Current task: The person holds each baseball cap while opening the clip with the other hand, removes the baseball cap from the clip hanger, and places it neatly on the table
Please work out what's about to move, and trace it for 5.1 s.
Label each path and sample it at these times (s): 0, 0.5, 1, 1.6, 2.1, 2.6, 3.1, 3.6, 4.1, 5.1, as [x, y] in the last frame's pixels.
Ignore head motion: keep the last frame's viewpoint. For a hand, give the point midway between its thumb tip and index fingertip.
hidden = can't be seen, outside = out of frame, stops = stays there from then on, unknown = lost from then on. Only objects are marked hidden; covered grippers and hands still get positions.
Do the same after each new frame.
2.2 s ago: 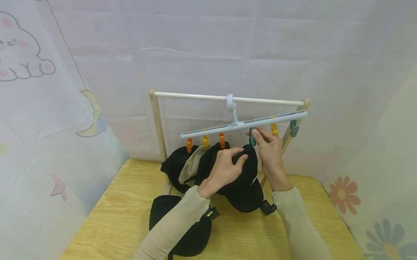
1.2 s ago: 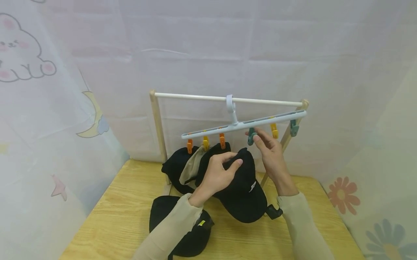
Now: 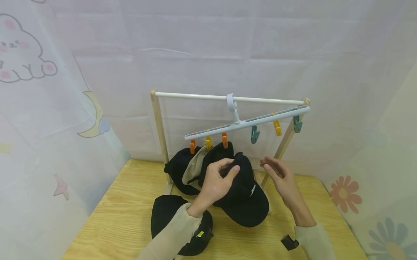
black baseball cap with white logo: [244, 191] [244, 193] [244, 197] [246, 201] [246, 207] [243, 212] [239, 216] [232, 221] [227, 226] [212, 220]
left hand: [244, 167] [245, 168] [245, 171] [245, 176] [243, 183] [234, 188] [224, 194] [216, 202] [210, 208] [195, 200]
right hand: [270, 163] [271, 187] [269, 200] [271, 211] [276, 214] [274, 215] [268, 217] [261, 220] [254, 223] [242, 219]

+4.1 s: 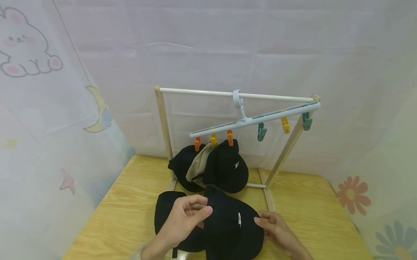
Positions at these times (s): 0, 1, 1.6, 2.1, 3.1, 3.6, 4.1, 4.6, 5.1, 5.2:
black baseball cap with white logo: [231, 225] [216, 219] [211, 217] [205, 217] [199, 219] [196, 220] [193, 221] [193, 222] [189, 222] [189, 222]
left hand: [215, 207] [199, 198] [194, 195] [190, 194] [184, 197] [181, 199] [179, 202] [179, 207] [175, 209] [175, 209]
right hand: [259, 223] [246, 218] [239, 217] [235, 216] [228, 216] [225, 217] [224, 219] [226, 223] [225, 226] [224, 226]

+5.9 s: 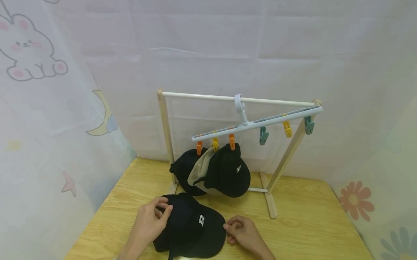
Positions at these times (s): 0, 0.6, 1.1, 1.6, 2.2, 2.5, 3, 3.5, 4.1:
left hand: [175, 206] [183, 197] [194, 193] [198, 186] [205, 178] [208, 174] [214, 168] [217, 163] unknown
right hand: [229, 227] [240, 204] [242, 189] [244, 180] [245, 167] [245, 159] [245, 147] [239, 138] unknown

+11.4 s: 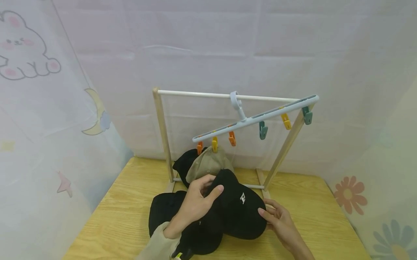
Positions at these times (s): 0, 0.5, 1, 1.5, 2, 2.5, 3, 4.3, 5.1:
black baseball cap with white logo: [237, 206] [232, 211] [224, 217] [218, 219] [213, 220] [209, 220] [205, 220] [204, 224] [204, 224]
left hand: [228, 187] [218, 193] [212, 198] [207, 200] [202, 201] [197, 203] [192, 205] [187, 210] [189, 211]
right hand: [265, 207] [260, 209] [252, 214] [245, 216] [242, 216] [238, 215] [235, 214] [235, 216] [237, 219]

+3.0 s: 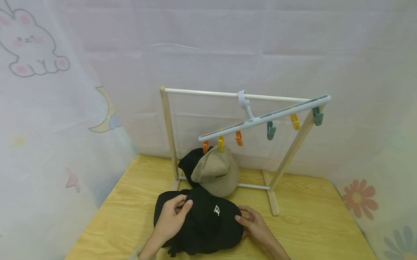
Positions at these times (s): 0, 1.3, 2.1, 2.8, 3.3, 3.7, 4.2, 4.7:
left hand: [197, 204] [192, 209] [194, 210] [194, 209] [195, 200] [197, 192] [200, 183] [200, 178]
right hand: [240, 214] [240, 217] [241, 219] [245, 215] [242, 205] [241, 192] [240, 176] [240, 168]

